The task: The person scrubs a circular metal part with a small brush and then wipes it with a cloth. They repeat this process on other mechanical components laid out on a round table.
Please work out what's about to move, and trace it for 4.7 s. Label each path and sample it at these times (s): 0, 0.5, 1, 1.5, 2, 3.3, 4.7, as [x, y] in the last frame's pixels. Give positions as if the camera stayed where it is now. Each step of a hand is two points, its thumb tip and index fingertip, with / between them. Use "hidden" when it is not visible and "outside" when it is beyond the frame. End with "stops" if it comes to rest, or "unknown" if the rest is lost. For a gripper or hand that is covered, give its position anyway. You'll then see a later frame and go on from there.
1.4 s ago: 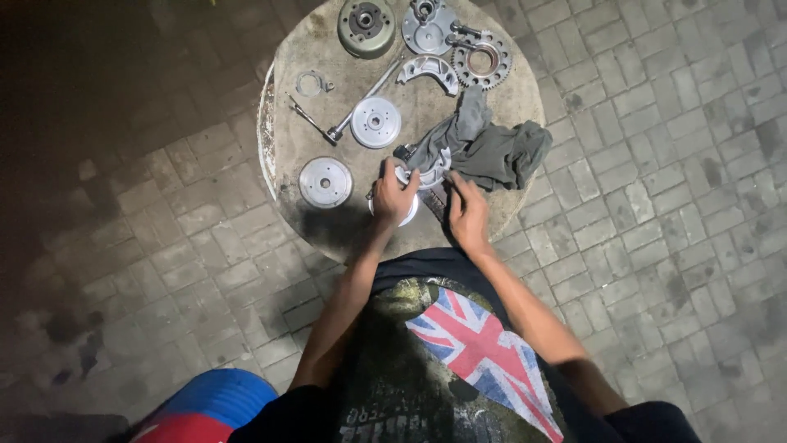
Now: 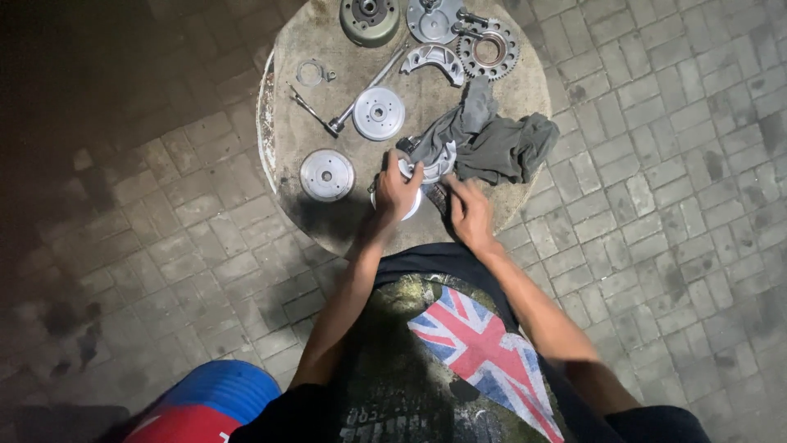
left hand: [422, 163]/[407, 161] [422, 163]/[407, 164] [423, 163]/[409, 163] [422, 163]/[407, 162] [422, 163]/[407, 161] [425, 179]/[406, 169] [439, 196]/[439, 176]

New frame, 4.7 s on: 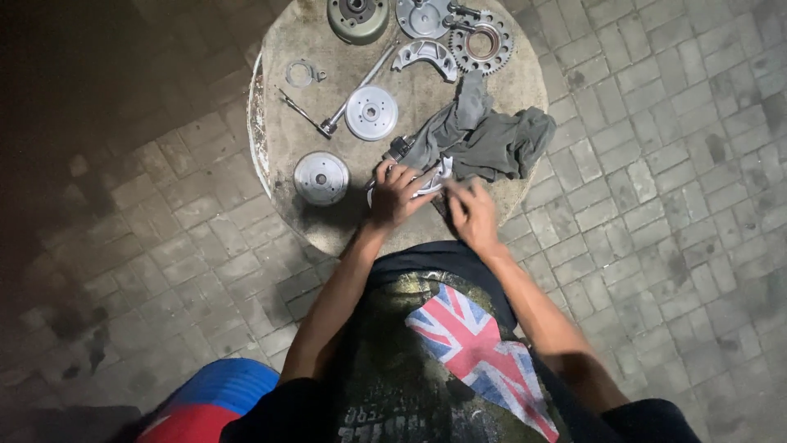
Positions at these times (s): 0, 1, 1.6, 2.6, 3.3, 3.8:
right hand: [448, 196]/[442, 182] [453, 186]/[450, 177] [452, 192]/[446, 179] [439, 202]/[438, 199] [440, 201]/[435, 189] [437, 202]/[436, 188]

